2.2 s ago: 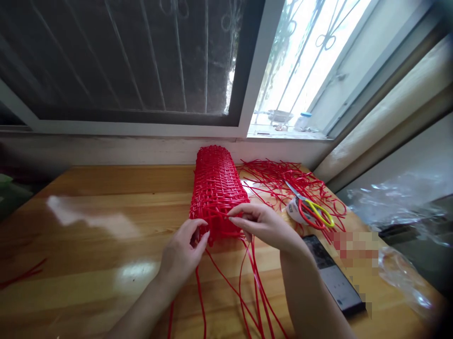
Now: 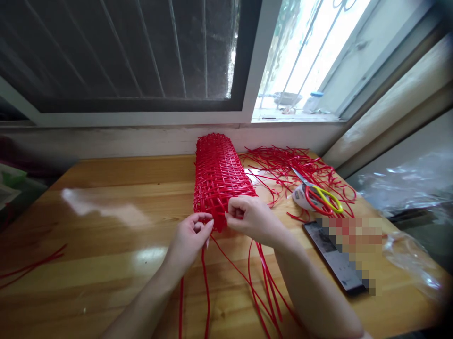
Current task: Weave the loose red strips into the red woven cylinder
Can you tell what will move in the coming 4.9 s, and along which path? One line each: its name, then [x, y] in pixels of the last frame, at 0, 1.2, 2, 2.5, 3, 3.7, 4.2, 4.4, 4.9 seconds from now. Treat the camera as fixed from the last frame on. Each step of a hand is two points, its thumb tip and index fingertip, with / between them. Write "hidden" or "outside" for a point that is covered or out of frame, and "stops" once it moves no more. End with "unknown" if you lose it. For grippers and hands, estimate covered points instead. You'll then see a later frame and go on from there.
red weaving strip: [222, 217] [219, 217] [179, 208] [176, 219] [165, 203] [217, 173] [218, 161] [210, 146] [210, 146]
left hand: [215, 221]/[212, 220] [214, 226]/[215, 220] [157, 196]/[158, 199] [158, 196]/[156, 198] [178, 198]/[190, 194] [220, 190]/[212, 173] [217, 203]/[212, 196] [213, 211]/[216, 208] [227, 216]/[217, 201]
right hand: [232, 217]/[236, 221] [228, 213]/[237, 219] [226, 203]/[233, 213] [241, 187]/[243, 195] [242, 176]/[237, 174] [241, 180]/[237, 178] [223, 193]/[224, 192] [231, 189]/[229, 187] [363, 270]/[372, 263]

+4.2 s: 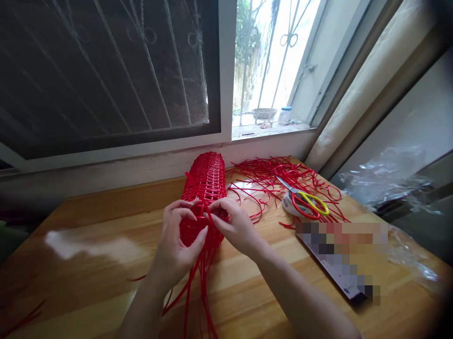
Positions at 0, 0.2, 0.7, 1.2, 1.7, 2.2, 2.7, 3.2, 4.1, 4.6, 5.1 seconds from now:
red woven cylinder: [206, 196] [205, 197] [208, 198] [201, 199] [201, 199] [201, 199] [201, 198] [200, 198] [198, 196] stops
red weaving strip: [195, 188] [185, 176] [185, 176] [185, 176] [185, 176] [185, 176] [230, 183] [215, 235] [205, 230] stops
left hand: [203, 227]/[196, 220] [200, 236]/[202, 233] [215, 239]/[204, 224] [201, 236]/[190, 234] [208, 237]/[197, 235] [207, 232]/[202, 232] [208, 231]/[204, 234] [207, 228]/[202, 236] [203, 223]/[198, 233] [200, 222]/[201, 225] [199, 223]/[201, 223]
right hand: [209, 215]/[209, 214] [215, 210]/[214, 209] [363, 272]/[371, 264] [365, 289]/[374, 272] [347, 286]/[371, 261] [263, 227]/[258, 219] [226, 195]/[232, 189] [219, 238]/[229, 244] [207, 231]/[216, 242] [208, 227]/[215, 237] [207, 231]/[210, 238]

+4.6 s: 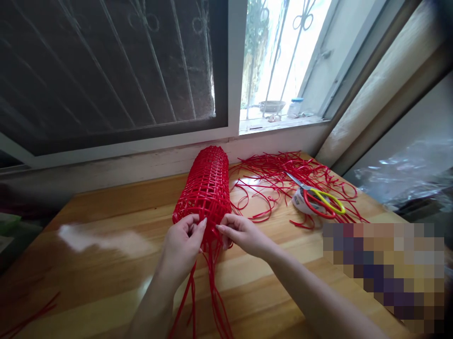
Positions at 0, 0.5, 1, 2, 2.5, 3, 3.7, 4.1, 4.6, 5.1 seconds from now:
red weaving strip: [214, 227] [212, 228] [214, 230] [215, 227] [216, 226] [211, 214] [201, 215] [189, 209] [184, 205] [186, 205]
left hand: [209, 221]/[209, 223] [208, 221]/[209, 221] [210, 228]/[206, 231] [212, 225]/[210, 228] [218, 228]/[216, 233] [204, 222]/[205, 225] [193, 210]/[190, 219] [170, 200]/[174, 210] [172, 208]/[170, 212] [179, 203]/[178, 209]
right hand: [218, 226]/[224, 236] [216, 229]/[219, 237] [220, 229]/[218, 235] [220, 230]/[218, 234] [222, 222]/[226, 229] [221, 215]/[220, 213] [212, 220]/[214, 217] [217, 218]/[211, 211] [211, 230]/[214, 195] [225, 227]/[225, 187]

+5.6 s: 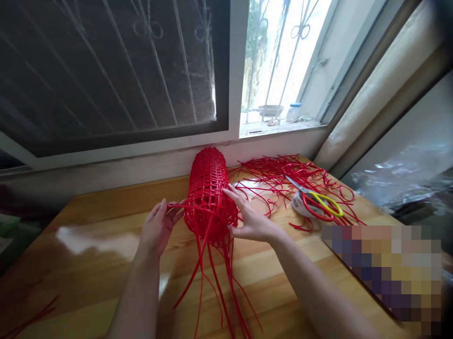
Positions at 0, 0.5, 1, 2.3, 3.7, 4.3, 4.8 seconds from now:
red woven cylinder: [210, 195] [210, 195] [212, 193] [220, 187] [221, 186] [219, 191] [218, 192]
red weaving strip: [181, 205] [186, 207] [186, 205] [249, 197] [243, 206] [224, 204] [217, 203]
left hand: [168, 199]/[171, 205] [173, 201]/[176, 207] [179, 201]/[181, 206] [235, 216]/[233, 213] [234, 216]/[233, 211] [211, 203]/[208, 210] [199, 201]/[198, 207]
right hand: [232, 229]/[224, 191] [235, 228]/[225, 190] [236, 227]/[229, 188] [259, 195]/[266, 199] [250, 202]/[255, 205] [248, 196]/[246, 206] [239, 201]/[249, 208]

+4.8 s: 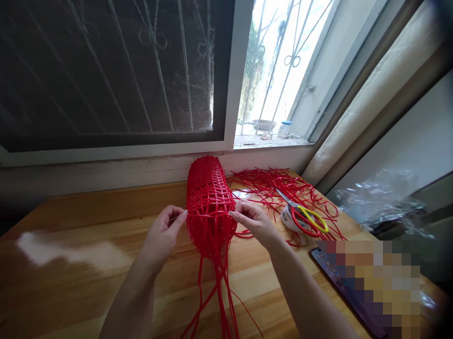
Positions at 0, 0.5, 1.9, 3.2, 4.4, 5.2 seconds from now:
red woven cylinder: [210, 202] [214, 203] [219, 196] stops
red weaving strip: [208, 215] [209, 215] [237, 222] [233, 217] [230, 219] [232, 215]
left hand: [190, 211]/[188, 218] [188, 212]/[183, 219] [244, 229]/[239, 227] [231, 219]/[227, 218] [230, 222]/[226, 220] [227, 233]/[223, 239]
right hand: [231, 213]/[240, 221] [237, 207]/[234, 208] [238, 218]/[247, 225] [238, 216]/[244, 226] [238, 218]/[243, 226] [238, 211]/[237, 210]

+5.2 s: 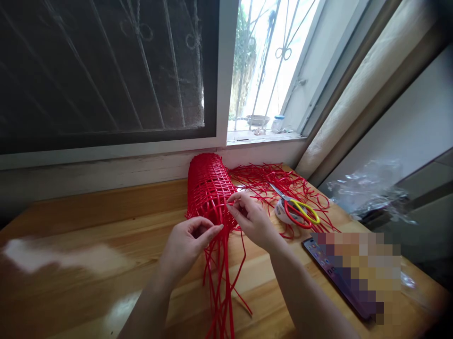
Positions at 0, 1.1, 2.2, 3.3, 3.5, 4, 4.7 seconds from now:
red weaving strip: [224, 212] [208, 212] [213, 218] [214, 211] [215, 212] [211, 212] hidden
left hand: [220, 230]/[217, 236] [195, 208]/[192, 218] [211, 219]/[213, 216] [197, 207]/[196, 210] [195, 208]/[190, 210] [189, 208]/[183, 201] [202, 213]/[204, 197]
right hand: [231, 208]/[230, 206] [229, 207]/[224, 205] [219, 220]/[223, 225] [237, 207]/[238, 205] [242, 205]/[243, 203] [236, 212]/[238, 184] [230, 209]/[229, 188]

